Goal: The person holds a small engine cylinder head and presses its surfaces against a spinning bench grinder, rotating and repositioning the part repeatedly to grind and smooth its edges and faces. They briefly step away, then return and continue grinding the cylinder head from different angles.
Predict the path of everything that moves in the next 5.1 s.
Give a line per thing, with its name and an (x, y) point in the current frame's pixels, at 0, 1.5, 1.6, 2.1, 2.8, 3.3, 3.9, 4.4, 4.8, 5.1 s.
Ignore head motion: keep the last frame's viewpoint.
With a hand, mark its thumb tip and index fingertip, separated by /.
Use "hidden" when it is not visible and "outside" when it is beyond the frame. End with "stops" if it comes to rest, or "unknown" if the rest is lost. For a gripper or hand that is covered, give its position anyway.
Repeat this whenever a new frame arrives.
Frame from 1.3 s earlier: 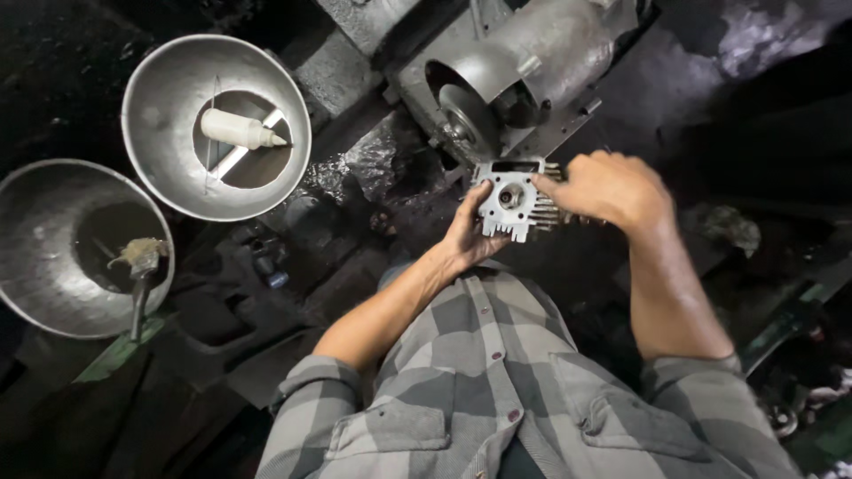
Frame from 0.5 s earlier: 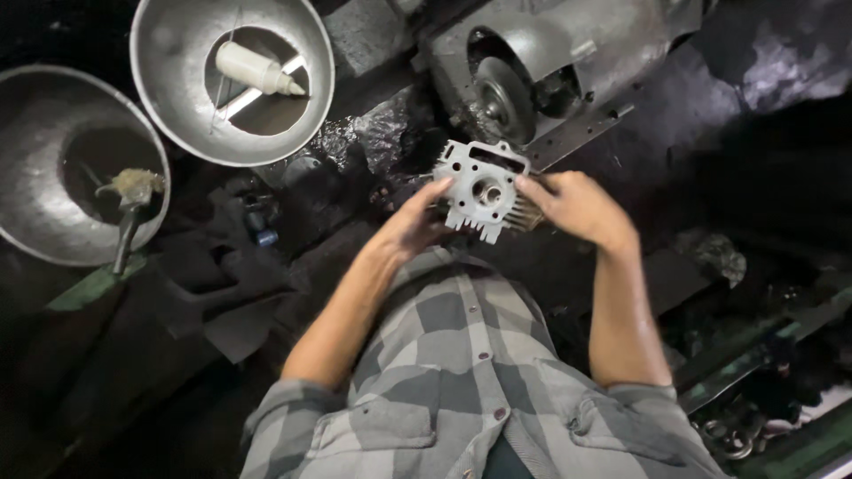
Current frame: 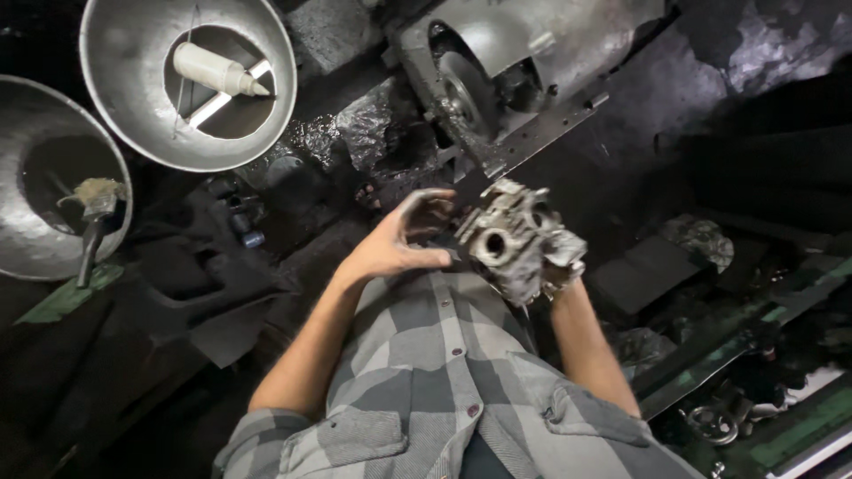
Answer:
finned metal cylinder head with intake pipe: (520, 241) (499, 182) (516, 190) (522, 185) (457, 192) (585, 233) (640, 248) (548, 186) (533, 175) (535, 198)
left hand: (447, 263)/(449, 197) (504, 190)/(467, 157) (517, 202)/(490, 156) (514, 178)/(505, 155) (456, 216)/(433, 161) (492, 255)/(504, 206) (564, 282)/(566, 200) (533, 212)/(519, 170) (506, 185)/(510, 158) (519, 220)/(519, 164)
right hand: (542, 217)/(514, 215) (521, 186)/(505, 176) (537, 198)/(533, 167) (544, 197)/(559, 153) (478, 213)/(487, 160) (605, 248)/(598, 193) (671, 256)/(672, 215) (551, 208)/(596, 163) (531, 198)/(572, 153) (537, 221)/(575, 179)

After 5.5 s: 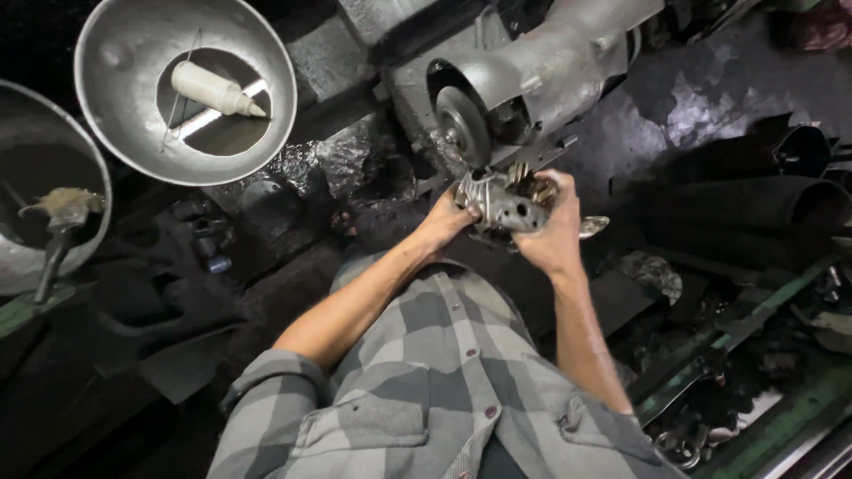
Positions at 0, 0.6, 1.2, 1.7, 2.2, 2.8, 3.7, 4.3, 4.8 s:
finned metal cylinder head with intake pipe: (507, 202) (511, 195) (495, 210) (492, 217) (548, 238) (513, 249) (497, 229) (523, 185) (480, 208)
left hand: (488, 201)/(485, 172) (487, 199)/(496, 179) (466, 189)/(482, 194) (473, 202)/(467, 188) (491, 283)/(488, 227) (478, 281)/(482, 248) (420, 190)/(435, 206) (425, 145)/(437, 164) (399, 168)/(413, 186)
right hand: (514, 220)/(542, 176) (523, 209)/(536, 152) (503, 217)/(534, 172) (504, 239)/(524, 201) (556, 265)/(561, 212) (556, 290)/(542, 226) (547, 217)/(518, 198) (576, 160)/(552, 156) (527, 181)/(498, 180)

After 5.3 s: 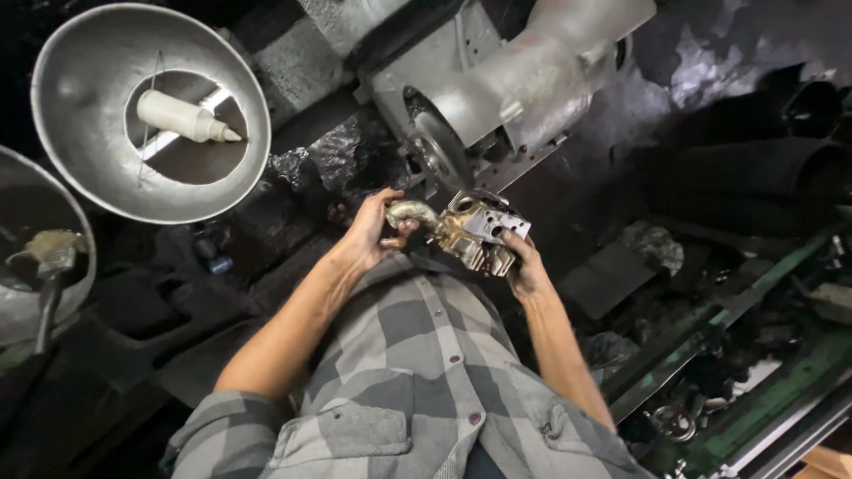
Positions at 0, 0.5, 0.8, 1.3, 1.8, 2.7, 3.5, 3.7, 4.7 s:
finned metal cylinder head with intake pipe: (479, 232) (507, 216) (485, 226) (504, 217) (524, 225) (504, 211) (508, 228) (507, 222) (520, 234)
left hand: (399, 189)/(417, 211) (409, 172)/(433, 194) (390, 191)/(413, 213) (409, 145)/(429, 169) (428, 187)/(436, 200) (412, 183)/(408, 190) (407, 181)/(405, 189) (407, 174)/(404, 186) (440, 246)/(439, 198)
right hand: (503, 230)/(496, 216) (535, 212)/(520, 203) (512, 217)/(501, 207) (536, 216)/(516, 208) (590, 192)/(548, 192) (538, 178)/(519, 177) (566, 219)/(530, 202) (553, 206)/(522, 197) (566, 231)/(532, 210)

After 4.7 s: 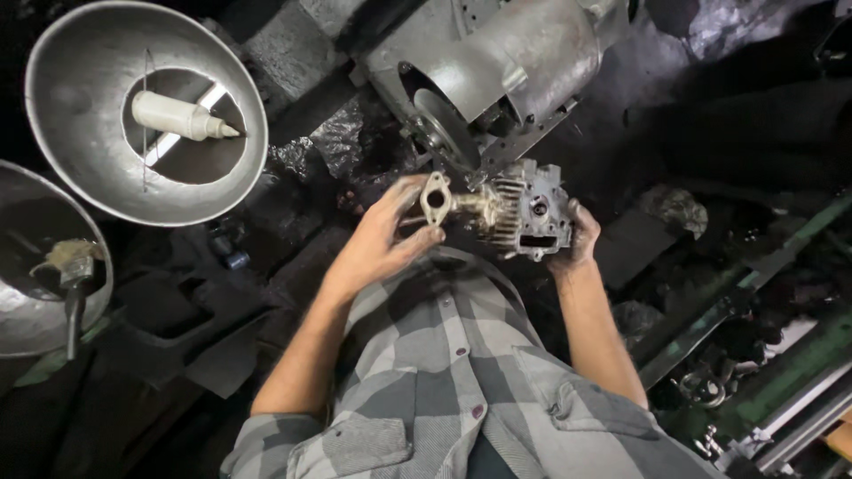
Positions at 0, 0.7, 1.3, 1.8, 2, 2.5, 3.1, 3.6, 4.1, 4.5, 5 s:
finned metal cylinder head with intake pipe: (527, 210) (506, 197) (558, 222) (523, 214) (525, 214) (509, 212) (508, 206) (520, 205) (532, 199) (526, 198) (524, 206)
left hand: (443, 230)/(438, 179) (413, 159)/(417, 157) (441, 235)/(449, 199) (416, 182)/(436, 185) (417, 174)/(457, 181) (439, 150)/(473, 165) (443, 152)/(468, 161) (454, 146)/(480, 158) (464, 146)/(483, 158) (465, 145)/(489, 151) (427, 182)/(445, 190)
right hand: (576, 203)/(540, 184) (547, 178)/(507, 179) (608, 224)/(575, 195) (530, 268)/(586, 186) (519, 262)/(572, 199) (479, 246)/(551, 205) (472, 243)/(555, 198) (480, 220)/(560, 200) (493, 210)/(572, 192) (482, 208)/(565, 185) (535, 229)/(561, 183)

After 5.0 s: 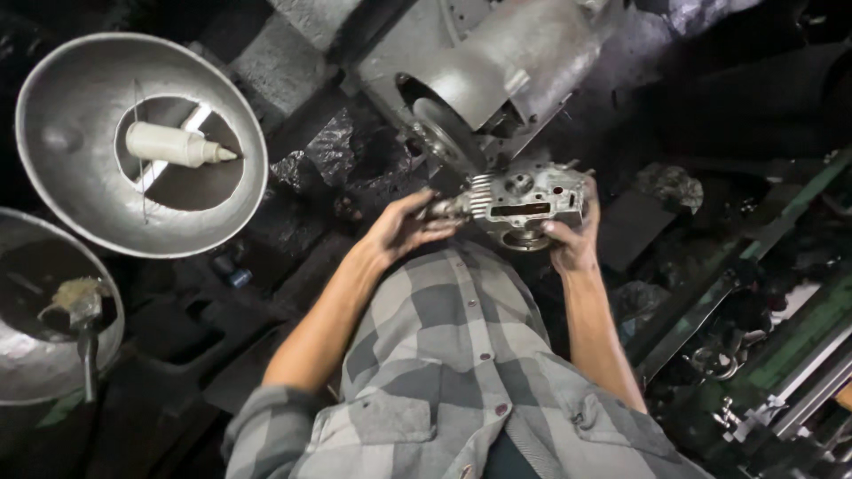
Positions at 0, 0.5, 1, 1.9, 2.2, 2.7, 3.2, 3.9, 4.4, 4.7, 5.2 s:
finned metal cylinder head with intake pipe: (528, 204) (495, 196) (564, 195) (489, 236) (393, 233) (457, 214) (498, 183) (461, 205) (417, 247) (366, 263) (425, 245)
left hand: (428, 188)/(447, 195) (398, 189)/(424, 188) (456, 229)/(466, 220) (448, 285)/(434, 213) (330, 256)/(346, 223) (463, 245)/(430, 218) (509, 215)/(468, 173) (470, 246)/(427, 201) (419, 324)/(358, 311) (315, 304)/(309, 262) (363, 247)/(390, 229)
right hand: (543, 227)/(564, 178) (529, 167)/(510, 159) (609, 222)/(587, 160) (531, 224)/(484, 205) (474, 226)/(450, 218) (493, 189)/(452, 178) (514, 142)/(465, 145) (475, 174)/(426, 171) (464, 232)/(409, 192) (425, 237)/(394, 221) (466, 193)/(453, 193)

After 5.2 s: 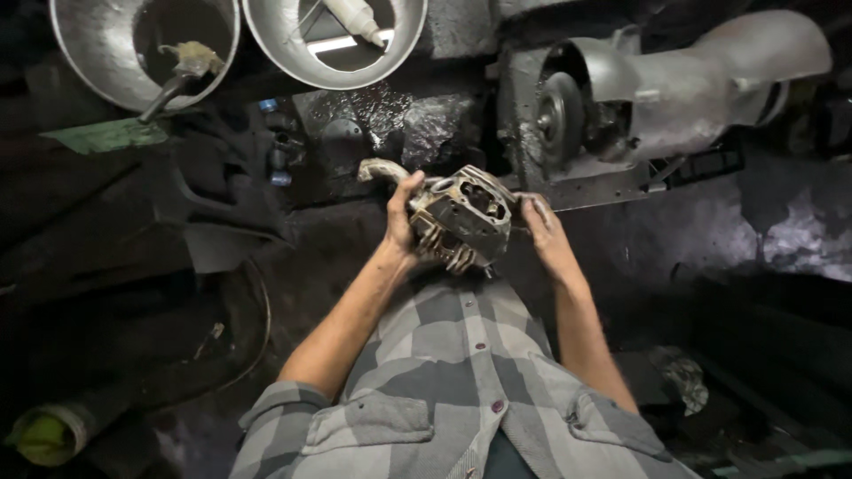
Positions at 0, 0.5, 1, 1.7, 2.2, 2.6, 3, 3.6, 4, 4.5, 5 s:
finned metal cylinder head with intake pipe: (461, 220) (524, 247) (553, 221) (533, 215) (572, 232) (533, 203) (506, 188) (544, 243) (517, 270) (447, 214) (398, 174)
left hand: (416, 174)/(445, 182) (491, 214)/(503, 210) (485, 184)/(494, 158) (468, 175)/(493, 150) (492, 182)/(523, 148) (511, 183)/(522, 151) (442, 160)/(446, 137) (487, 229)/(468, 200) (486, 270)/(532, 230) (387, 193)/(414, 179) (340, 169)/(371, 163)
right hand: (525, 203)/(512, 201) (553, 275)/(552, 222) (590, 225)/(578, 200) (564, 229)/(572, 197) (556, 253)/(621, 220) (522, 206)/(588, 179) (510, 207)/(544, 169) (586, 238)/(542, 223) (543, 224)/(505, 228) (557, 189)/(532, 194) (505, 185)/(491, 187)

